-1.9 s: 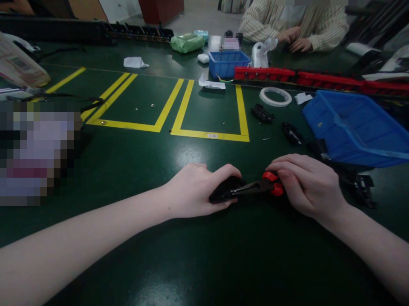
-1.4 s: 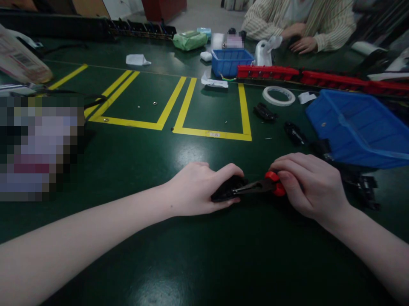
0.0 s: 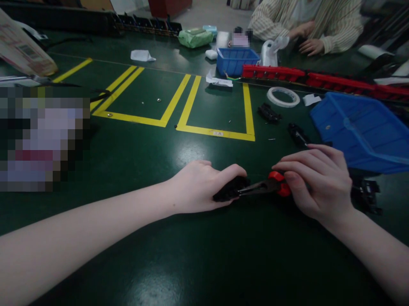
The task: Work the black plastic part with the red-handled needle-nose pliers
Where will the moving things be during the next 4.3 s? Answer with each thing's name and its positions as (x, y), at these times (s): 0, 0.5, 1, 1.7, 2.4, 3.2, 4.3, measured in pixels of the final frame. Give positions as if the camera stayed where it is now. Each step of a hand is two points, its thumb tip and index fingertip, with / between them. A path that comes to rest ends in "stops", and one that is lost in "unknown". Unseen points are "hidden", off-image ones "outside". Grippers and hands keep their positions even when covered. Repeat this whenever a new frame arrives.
left hand: (231, 196)/(243, 178) (230, 197)/(242, 177) (234, 197)/(243, 177) (237, 197)/(243, 177) (234, 197)/(242, 177) (241, 202)/(244, 177) (235, 199)/(243, 178)
right hand: (284, 173)/(275, 171) (284, 173)/(275, 174) (287, 169)/(277, 160) (289, 169)/(281, 162) (286, 170)/(280, 155) (293, 174)/(284, 161) (292, 170)/(285, 164)

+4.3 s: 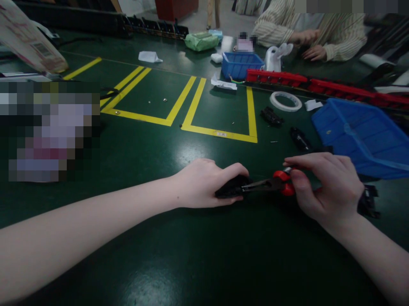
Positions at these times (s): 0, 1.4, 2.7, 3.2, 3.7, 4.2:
right hand: (293, 171)/(287, 165) (283, 175)/(277, 177) (285, 174)/(279, 175) (285, 176)/(277, 174) (286, 174)/(279, 175) (283, 176)/(275, 177)

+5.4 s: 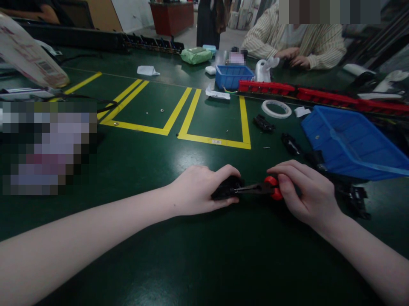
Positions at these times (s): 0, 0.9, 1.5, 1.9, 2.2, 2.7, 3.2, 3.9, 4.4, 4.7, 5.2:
right hand: (277, 177)/(268, 175) (278, 176)/(270, 170) (276, 177)/(268, 166) (276, 178)/(268, 167) (276, 180)/(269, 168) (279, 172)/(272, 163) (278, 175)/(273, 166) (274, 175)/(269, 173) (269, 178)/(266, 178) stops

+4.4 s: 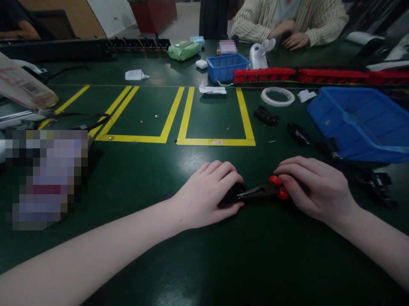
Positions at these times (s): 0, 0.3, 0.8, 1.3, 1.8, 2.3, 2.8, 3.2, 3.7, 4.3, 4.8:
red-handled needle-nose pliers: (277, 188) (278, 188) (279, 187) (289, 185) (296, 194) (296, 192) (297, 194) (297, 194) (297, 194) (295, 192) (307, 203)
black plastic part: (231, 196) (233, 196) (233, 196) (234, 196) (236, 199) (236, 198) (236, 198) (237, 198) (237, 200) stops
left hand: (239, 204)/(241, 186) (239, 204)/(243, 186) (241, 205)/(244, 187) (242, 208)/(242, 187) (244, 215)/(243, 189) (243, 213)/(244, 190) (242, 212)/(245, 190) (243, 214)/(244, 192) (247, 218)/(245, 195) (250, 224)/(247, 194) (247, 223)/(246, 194)
right hand: (280, 177)/(276, 176) (280, 177)/(277, 177) (283, 176)/(279, 176) (293, 176)/(288, 174) (296, 190)/(296, 178) (304, 193)/(303, 184) (296, 218)/(344, 158) unknown

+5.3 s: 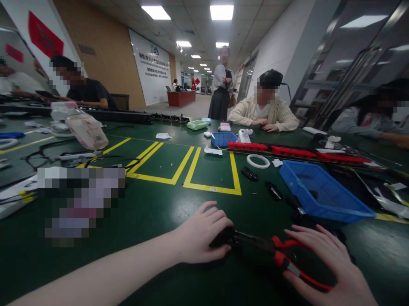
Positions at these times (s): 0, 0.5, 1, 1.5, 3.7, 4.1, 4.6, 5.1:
red-handled needle-nose pliers: (278, 251) (276, 258) (274, 260) (272, 260) hidden (272, 255) stops
black plastic part: (224, 237) (221, 242) (222, 244) (223, 244) (226, 238) (222, 239) (224, 248) (228, 250)
left hand: (230, 252)/(234, 232) (229, 258)/(228, 240) (228, 260)/(227, 241) (231, 260)/(229, 240) (234, 256)/(229, 232) (234, 260)/(220, 233) (223, 253)/(242, 232) (230, 264)/(236, 241)
right hand: (288, 264)/(288, 235) (287, 273)/(280, 241) (284, 275)/(278, 244) (282, 274)/(278, 245) unknown

